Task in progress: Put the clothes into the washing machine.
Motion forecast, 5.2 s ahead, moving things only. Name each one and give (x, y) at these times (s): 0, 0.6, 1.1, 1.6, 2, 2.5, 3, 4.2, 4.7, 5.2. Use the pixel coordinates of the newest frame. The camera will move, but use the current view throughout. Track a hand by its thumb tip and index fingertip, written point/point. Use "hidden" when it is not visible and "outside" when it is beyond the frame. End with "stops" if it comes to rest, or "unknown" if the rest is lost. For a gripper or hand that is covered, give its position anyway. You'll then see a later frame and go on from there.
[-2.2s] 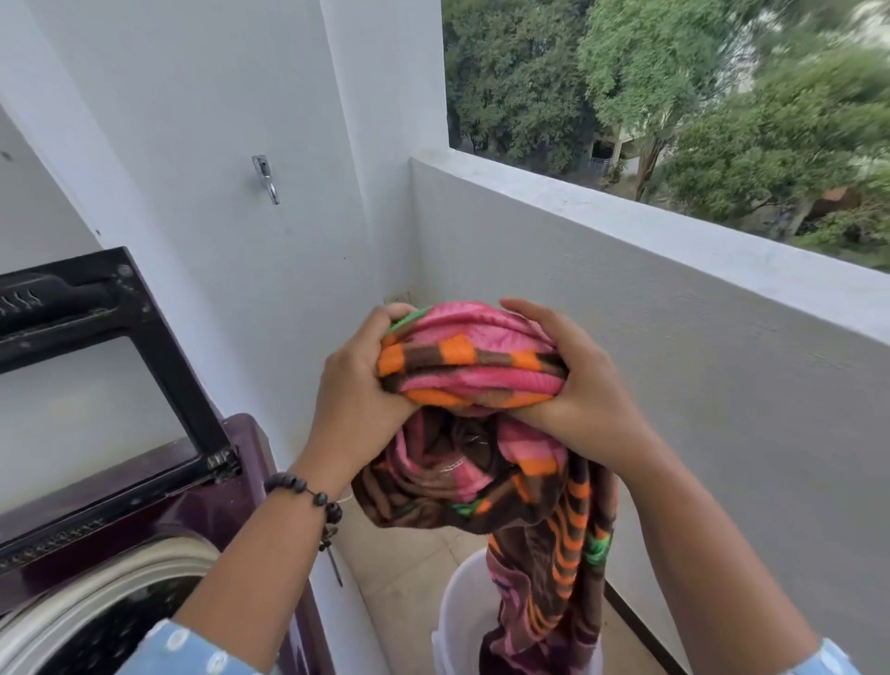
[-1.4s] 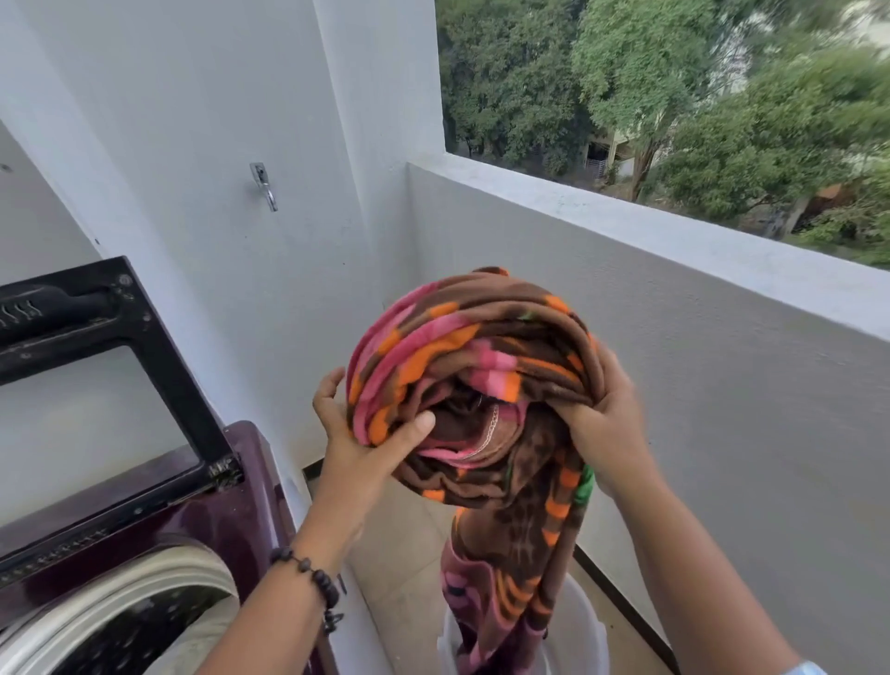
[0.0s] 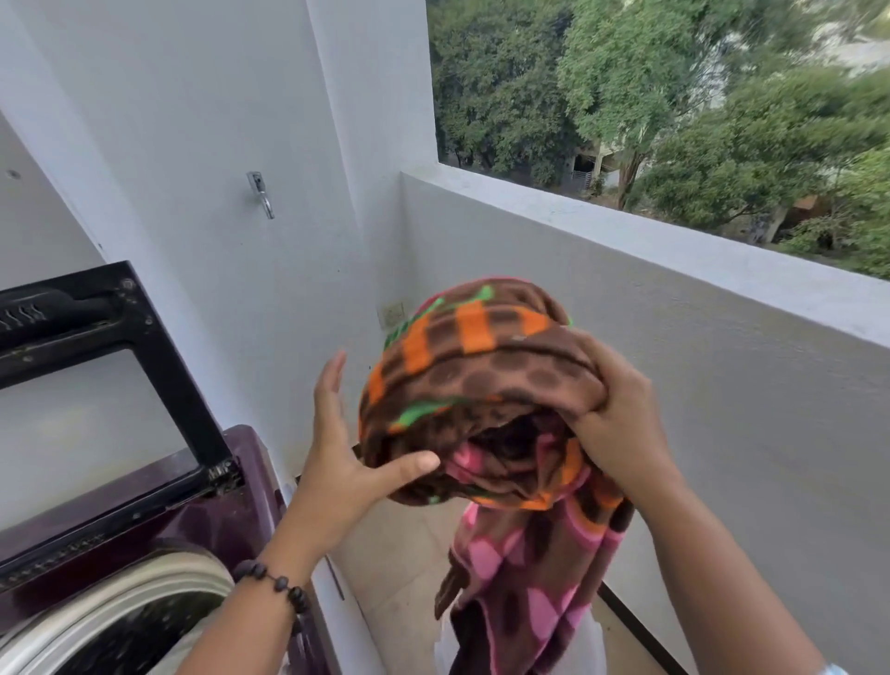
brown, pink and orange patterned blanket: (489, 418) (456, 407) (475, 408) (474, 436) (452, 407) (474, 410) (496, 420) (82, 565) outside outside
left hand: (437, 465)/(353, 348) (395, 364)/(360, 339) (429, 424)/(386, 385) (449, 424)/(434, 359) (361, 373)/(344, 342) (434, 433)/(375, 387) (442, 409)/(418, 359) (4, 612)/outside outside outside
right hand: (558, 397)/(544, 334) (491, 433)/(541, 310) (531, 407)/(561, 342) (498, 432)/(478, 350) (508, 472)/(543, 335) (548, 395)/(567, 330) (504, 409)/(518, 313) (207, 534)/(223, 445) outside/(93, 607) outside

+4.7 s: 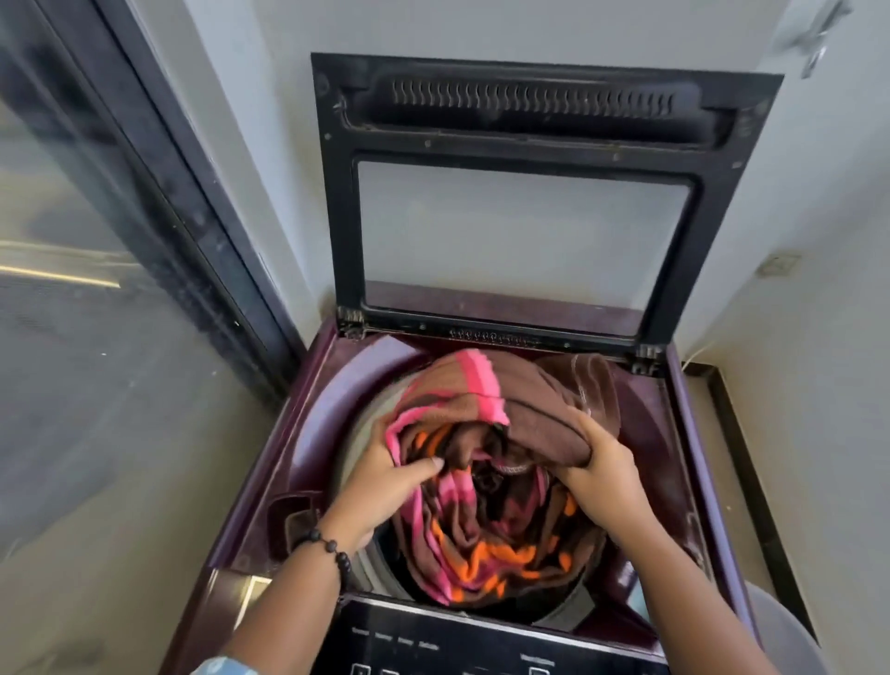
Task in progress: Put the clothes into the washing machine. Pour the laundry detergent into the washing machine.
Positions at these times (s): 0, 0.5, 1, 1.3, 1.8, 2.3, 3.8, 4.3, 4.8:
brown, pink and orange patterned blanket: (494, 476) (456, 491) (458, 463) (462, 471) (458, 477) (473, 480) stops
left hand: (446, 462)/(421, 416) (446, 455)/(426, 415) (451, 472)/(434, 431) (447, 462)/(434, 428) (448, 473)/(447, 439) (454, 469)/(459, 419) outside outside unknown
right hand: (550, 465)/(556, 408) (493, 477)/(505, 456) (454, 453)/(473, 434) (451, 469)/(458, 440) (459, 469)/(472, 441) (470, 474)/(485, 426) outside outside unknown

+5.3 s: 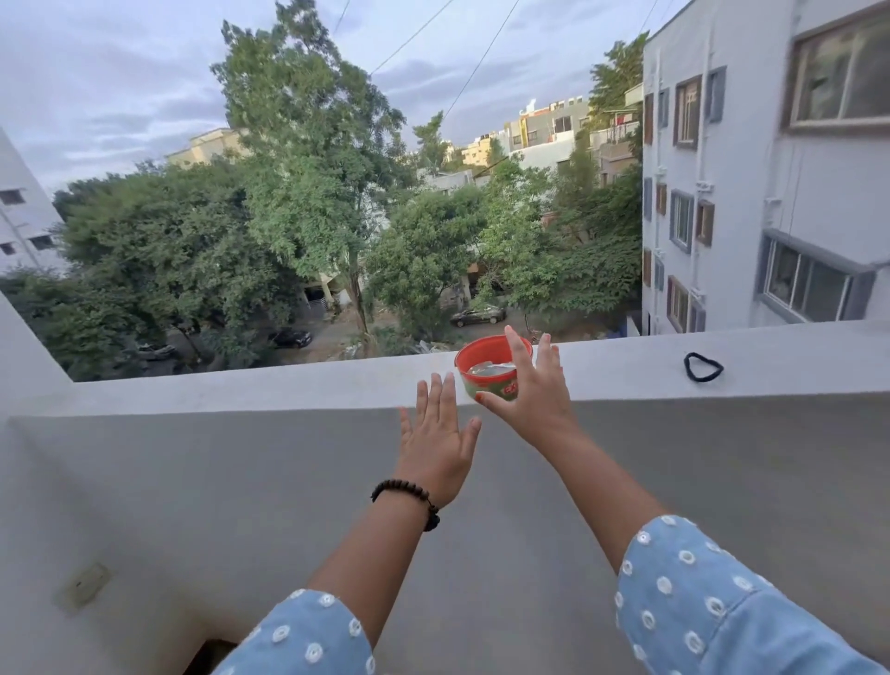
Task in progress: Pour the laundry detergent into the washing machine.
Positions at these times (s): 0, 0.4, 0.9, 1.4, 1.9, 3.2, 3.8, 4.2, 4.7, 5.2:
red and green detergent tub: (491, 367) (491, 365) (437, 420) (284, 584) outside outside hidden hidden hidden hidden
metal measuring spoon: (495, 369) (495, 362) (443, 417) (307, 580) outside outside outside outside outside outside
left hand: (475, 412)/(448, 368) (465, 419)/(440, 380) (397, 404)/(397, 418) (265, 578)/(273, 575) outside outside unknown
right hand: (475, 391)/(511, 327) (479, 386)/(503, 348) (431, 457)/(448, 401) (351, 565)/(359, 550) outside outside outside outside outside outside

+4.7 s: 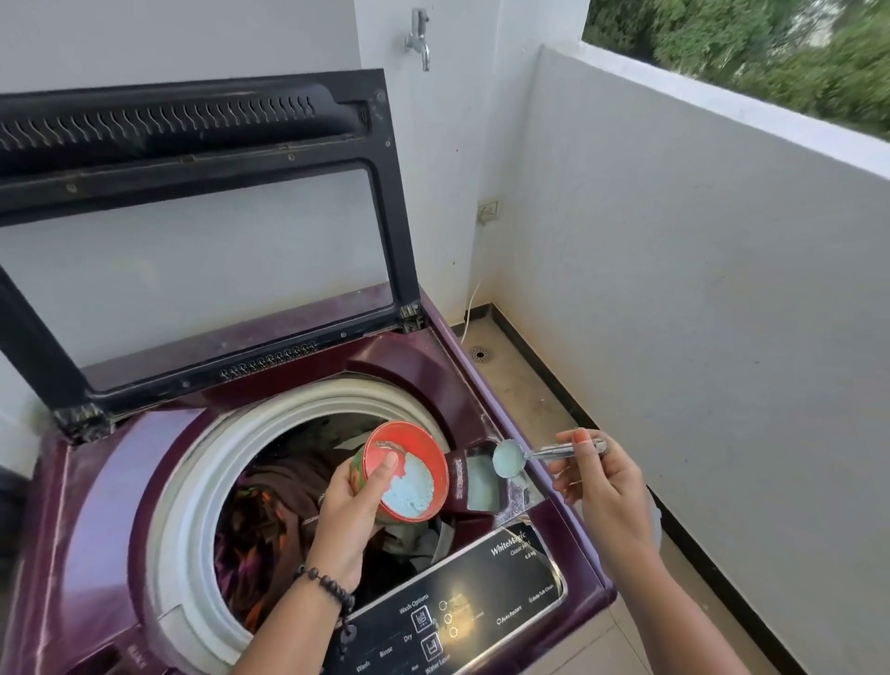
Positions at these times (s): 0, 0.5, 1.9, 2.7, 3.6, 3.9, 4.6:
metal measuring spoon: (544, 452) (528, 452) (525, 453) (525, 456) (526, 462) (525, 452) (453, 478)
left hand: (398, 460)/(389, 456) (394, 460)/(385, 455) (394, 467)/(384, 458) (393, 467)/(384, 458) (392, 465)/(383, 457) (393, 468)/(384, 459) (370, 451)/(392, 449)
right hand: (580, 436)/(554, 446) (552, 427)/(533, 444) (549, 429)/(529, 447) (546, 430)/(526, 447) (548, 430)/(528, 447) (547, 430)/(527, 443) (470, 477)/(452, 468)

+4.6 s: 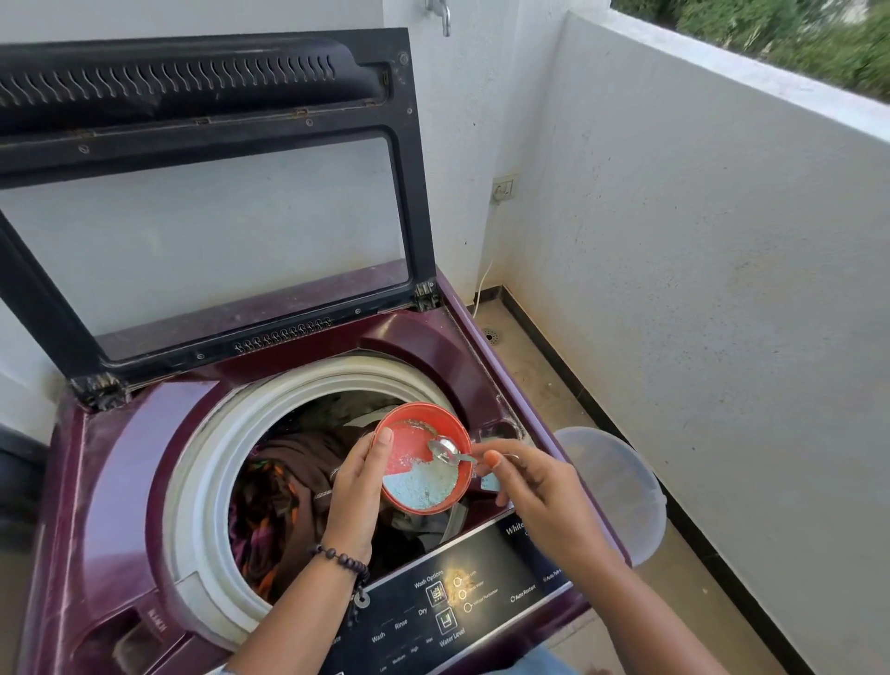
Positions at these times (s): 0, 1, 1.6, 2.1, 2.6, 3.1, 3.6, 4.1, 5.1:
metal measuring spoon: (471, 458) (485, 476) (494, 474) (493, 478) (564, 441) (557, 444) (557, 444) (558, 440) (557, 435)
right hand: (489, 457)/(472, 448) (530, 460)/(498, 468) (530, 458)/(507, 460) (531, 459)/(503, 468) (609, 428)/(572, 431) (589, 428)/(561, 429) stops

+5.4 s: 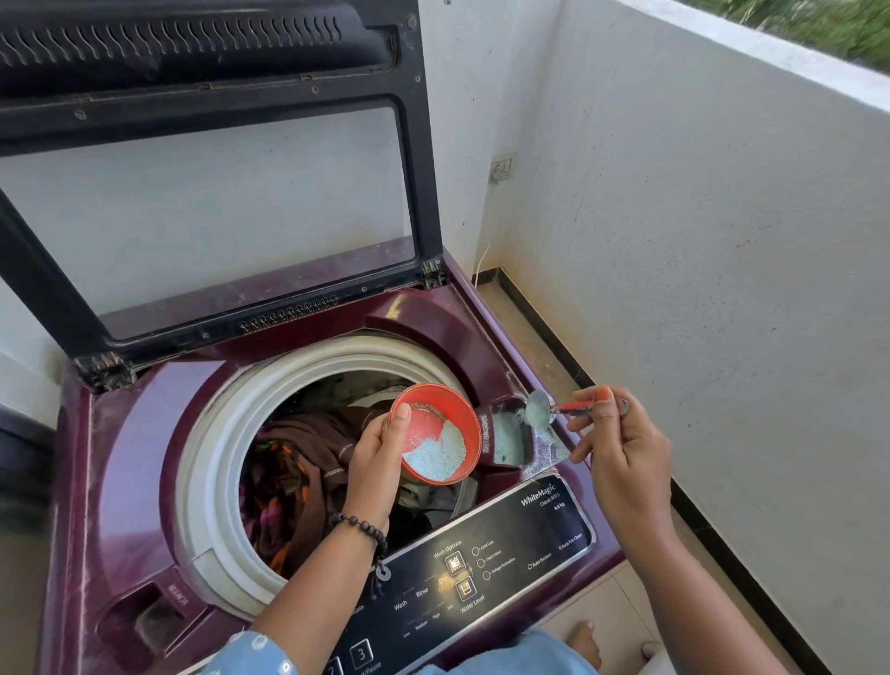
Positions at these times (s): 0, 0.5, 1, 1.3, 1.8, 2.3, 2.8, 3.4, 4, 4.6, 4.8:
red and green detergent tub: (434, 434) (434, 434) (434, 434) (434, 435) (435, 436) (436, 436) (437, 436) (435, 428) (454, 419) (620, 348) (698, 332)
metal measuring spoon: (572, 408) (570, 409) (570, 407) (570, 406) (569, 412) (567, 411) (561, 413) (479, 446) (470, 423) (634, 352) (714, 336)
left hand: (404, 405)/(418, 411) (404, 405)/(418, 411) (405, 405)/(421, 414) (404, 405)/(421, 415) (404, 406)/(421, 413) (405, 406)/(420, 417) (407, 404)/(424, 417) (400, 395)/(416, 404) (394, 391)/(437, 398) (561, 317)/(588, 330) (664, 283)/(640, 301)
right hand: (601, 395)/(575, 395) (597, 399)/(571, 398) (596, 401)/(571, 398) (596, 400)/(571, 400) (597, 399)/(570, 402) (593, 399)/(568, 401) (587, 402)/(562, 403) (506, 435)/(491, 434) (469, 482)/(522, 346) (616, 412)/(639, 293) (700, 387)/(719, 275)

